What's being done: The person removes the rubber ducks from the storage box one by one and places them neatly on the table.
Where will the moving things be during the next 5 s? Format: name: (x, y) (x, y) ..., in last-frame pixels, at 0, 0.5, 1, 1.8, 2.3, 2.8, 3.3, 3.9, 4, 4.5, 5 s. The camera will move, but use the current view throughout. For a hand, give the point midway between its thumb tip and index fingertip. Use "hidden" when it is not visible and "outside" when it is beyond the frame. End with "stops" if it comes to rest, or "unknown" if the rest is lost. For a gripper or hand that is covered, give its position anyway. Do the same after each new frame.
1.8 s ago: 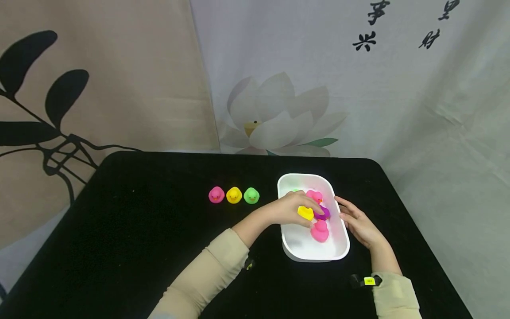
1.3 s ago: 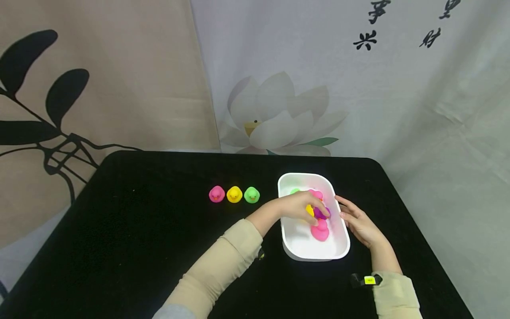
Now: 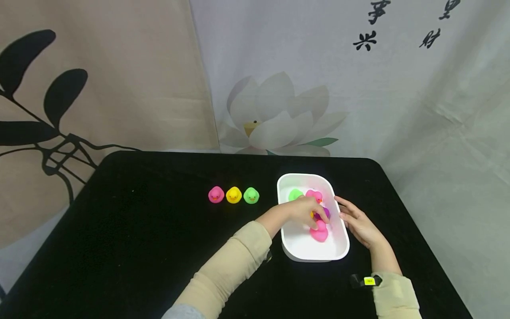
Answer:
pink rubber duck: (319, 231) (319, 228) (318, 219) (303, 203) (282, 194) (261, 185) (239, 177) (215, 173) (210, 174) (198, 181) (198, 188)
left hand: (319, 226) (318, 222) (315, 214) (297, 200) (278, 192) (256, 182) (232, 173) (207, 169) (203, 170) (191, 176) (191, 183)

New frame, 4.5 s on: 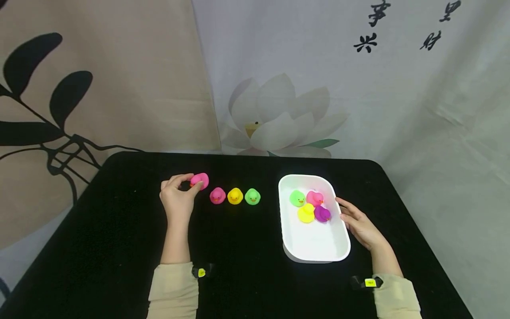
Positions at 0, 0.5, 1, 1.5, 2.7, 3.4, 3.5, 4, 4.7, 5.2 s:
pink rubber duck: (200, 181) (200, 188) (199, 192) stops
left hand: (193, 177) (193, 183) (192, 187) (194, 190) (189, 178) (205, 170) (210, 170) (243, 177) (280, 189) (291, 194)

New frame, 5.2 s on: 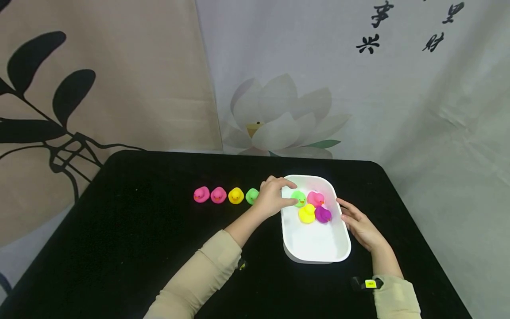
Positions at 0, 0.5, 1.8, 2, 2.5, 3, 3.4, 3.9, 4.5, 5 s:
green rubber duck: (299, 198) (299, 198) (299, 197) (299, 197) (300, 196) (299, 194) (296, 191) (289, 190) (274, 190) (256, 186)
left hand: (292, 194) (298, 196) (298, 197) (298, 197) (299, 195) (299, 194) (296, 190) (288, 188) (274, 189) (255, 185)

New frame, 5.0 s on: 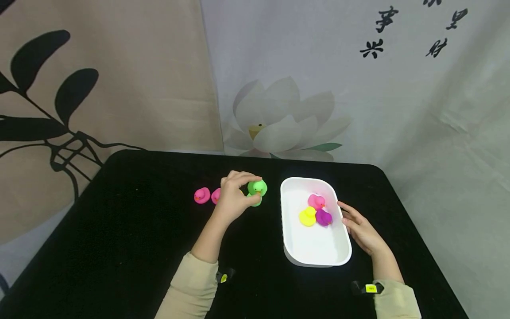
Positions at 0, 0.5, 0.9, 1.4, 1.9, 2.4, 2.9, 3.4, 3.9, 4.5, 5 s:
green rubber duck: (257, 188) (238, 181) (222, 179) (205, 178) (190, 178) (184, 184) (183, 188) (184, 190) stops
left hand: (257, 187) (236, 180) (220, 177) (201, 175) (185, 176) (179, 180) (176, 185) (176, 187) (177, 189) (177, 190) (175, 180)

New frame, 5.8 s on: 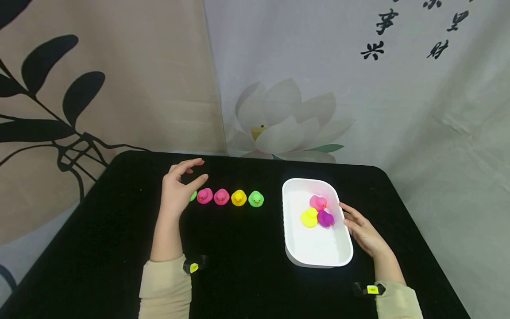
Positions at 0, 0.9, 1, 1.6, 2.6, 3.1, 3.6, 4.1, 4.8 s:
left hand: (199, 167) (255, 182) (262, 186) (287, 197) (308, 201) (309, 205) (309, 210) (309, 211) (308, 214)

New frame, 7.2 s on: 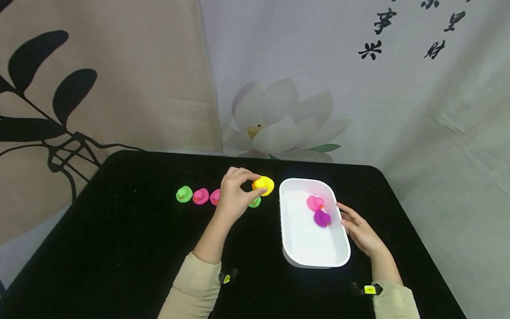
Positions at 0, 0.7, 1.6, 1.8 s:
yellow rubber duck: (264, 186) (217, 172) (174, 174) (169, 176)
left hand: (259, 183) (212, 170) (166, 170) (161, 173)

